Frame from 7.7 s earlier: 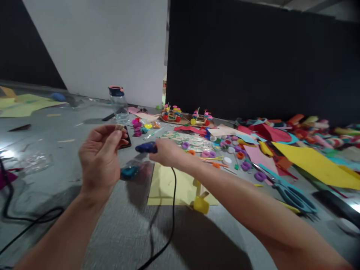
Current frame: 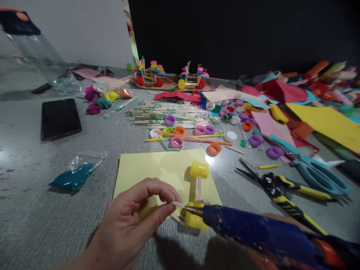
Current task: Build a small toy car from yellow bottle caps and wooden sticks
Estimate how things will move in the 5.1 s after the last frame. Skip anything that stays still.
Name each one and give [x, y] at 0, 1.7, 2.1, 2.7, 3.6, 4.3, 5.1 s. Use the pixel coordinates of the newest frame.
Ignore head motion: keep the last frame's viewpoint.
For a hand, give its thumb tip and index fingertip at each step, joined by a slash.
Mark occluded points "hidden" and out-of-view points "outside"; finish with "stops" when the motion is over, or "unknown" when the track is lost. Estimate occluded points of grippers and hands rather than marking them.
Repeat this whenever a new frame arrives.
toy car of yellow bottle caps and sticks: [198, 194] [198, 194] [198, 194] [198, 194] [200, 195] [205, 202] [206, 202]
short wooden stick: [176, 204] hidden hidden hidden [208, 177] [206, 186] [204, 185]

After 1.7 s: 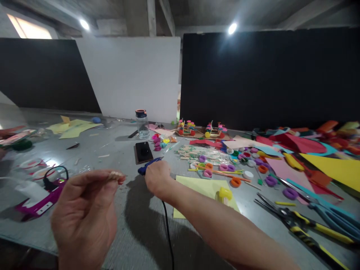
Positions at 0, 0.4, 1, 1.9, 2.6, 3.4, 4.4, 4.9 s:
toy car of yellow bottle caps and sticks: [226, 198] [226, 198] [226, 198] [230, 202] [234, 211] stops
short wooden stick: [115, 176] [148, 175] [226, 181] [234, 193] [234, 200] stops
left hand: [119, 177]/[108, 173] [150, 177]/[145, 172] [229, 184]/[229, 186] [223, 193]/[236, 184] [225, 197]/[232, 191] stops
right hand: [136, 171]/[140, 171] [146, 166]/[150, 168] [230, 187]/[232, 188] [240, 193]/[238, 195] [238, 199]/[240, 204] [235, 197]/[235, 200] stops

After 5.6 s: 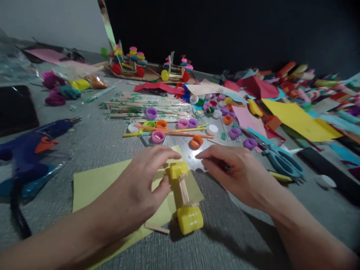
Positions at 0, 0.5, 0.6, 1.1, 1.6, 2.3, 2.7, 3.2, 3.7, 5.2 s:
toy car of yellow bottle caps and sticks: [185, 194] [185, 194] [181, 200] [179, 210] [171, 174] [172, 183] stops
left hand: [168, 173]/[182, 159] [179, 193]/[178, 168] [180, 232]/[169, 192] [171, 254]/[166, 244] [158, 178]/[155, 159] [137, 176]/[134, 154] [145, 182]/[156, 168] [144, 179]/[156, 165] [144, 178]/[154, 168] [138, 176]/[146, 165]
right hand: [205, 161]/[197, 161] [193, 173]/[171, 170] [192, 174]/[172, 170] [188, 190]/[186, 176] [190, 172]/[191, 160] [201, 160]/[201, 155] [187, 167]/[192, 166] [188, 165]/[192, 162] [180, 174]/[181, 169] [180, 177]/[175, 169]

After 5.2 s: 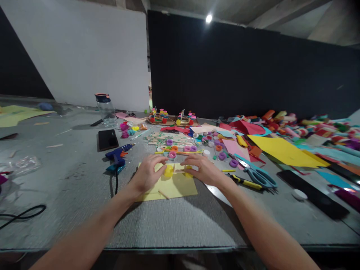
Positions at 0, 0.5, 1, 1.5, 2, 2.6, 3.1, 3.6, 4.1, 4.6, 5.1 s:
left hand: [165, 166]/[169, 161] [167, 165]/[169, 161] [168, 173]/[171, 164] [170, 171]/[170, 165] [170, 172]/[170, 165] [169, 171]/[169, 165] [170, 171]/[169, 165] [167, 165]/[168, 157] [190, 169]/[189, 162] [189, 168]/[189, 160] unknown

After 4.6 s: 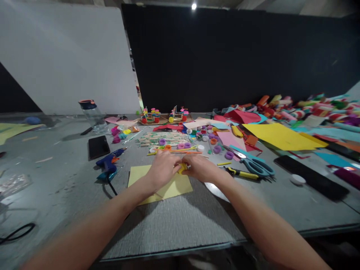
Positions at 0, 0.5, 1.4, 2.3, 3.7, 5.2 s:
toy car of yellow bottle caps and sticks: [178, 169] [177, 169] [172, 171] [172, 171] [172, 167] [170, 170]
short wooden stick: [159, 196] [159, 196] [159, 196] [159, 196] [159, 196] [146, 161]
right hand: [181, 171]/[181, 166] [180, 171]/[182, 166] [180, 171]/[182, 166] [177, 167]/[178, 165] [181, 169]/[181, 164] [155, 156]/[160, 157]

